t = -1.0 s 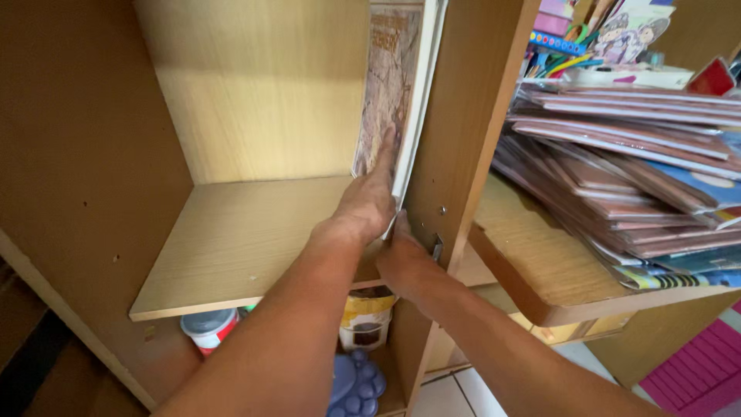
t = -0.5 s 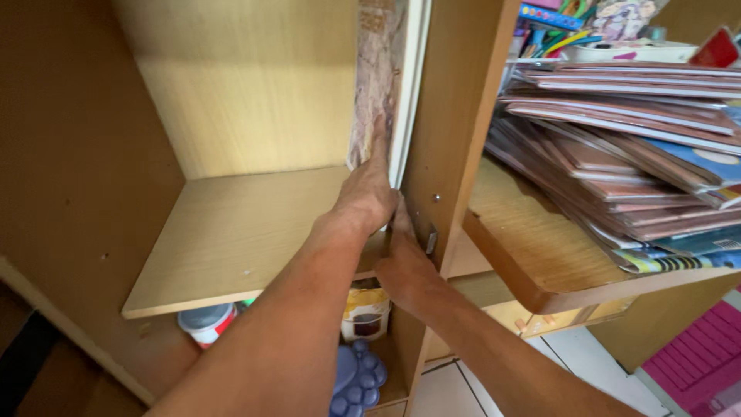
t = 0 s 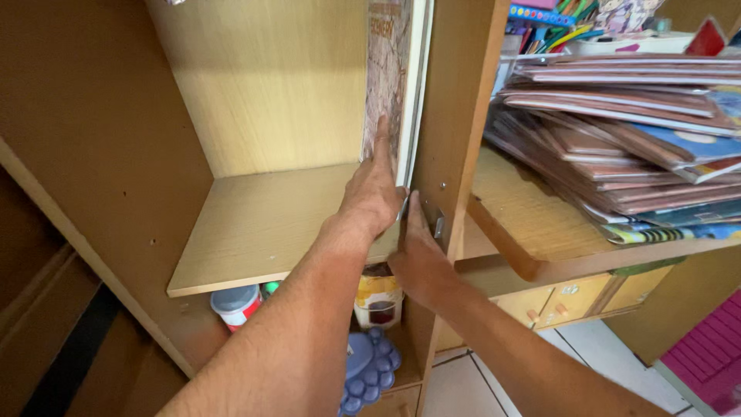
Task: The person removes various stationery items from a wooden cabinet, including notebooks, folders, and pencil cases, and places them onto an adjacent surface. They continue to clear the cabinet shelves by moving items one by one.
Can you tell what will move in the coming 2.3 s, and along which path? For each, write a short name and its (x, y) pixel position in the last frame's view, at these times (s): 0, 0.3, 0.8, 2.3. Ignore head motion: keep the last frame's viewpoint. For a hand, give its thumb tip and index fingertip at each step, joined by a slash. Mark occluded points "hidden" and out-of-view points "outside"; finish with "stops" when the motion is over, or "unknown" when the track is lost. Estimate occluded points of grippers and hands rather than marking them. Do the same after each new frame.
left hand: (401, 193)/(377, 116) (406, 178)/(384, 127) (510, 134)/(504, 129) outside
right hand: (398, 255)/(422, 189) (384, 265)/(403, 215) (486, 239)/(464, 244) outside

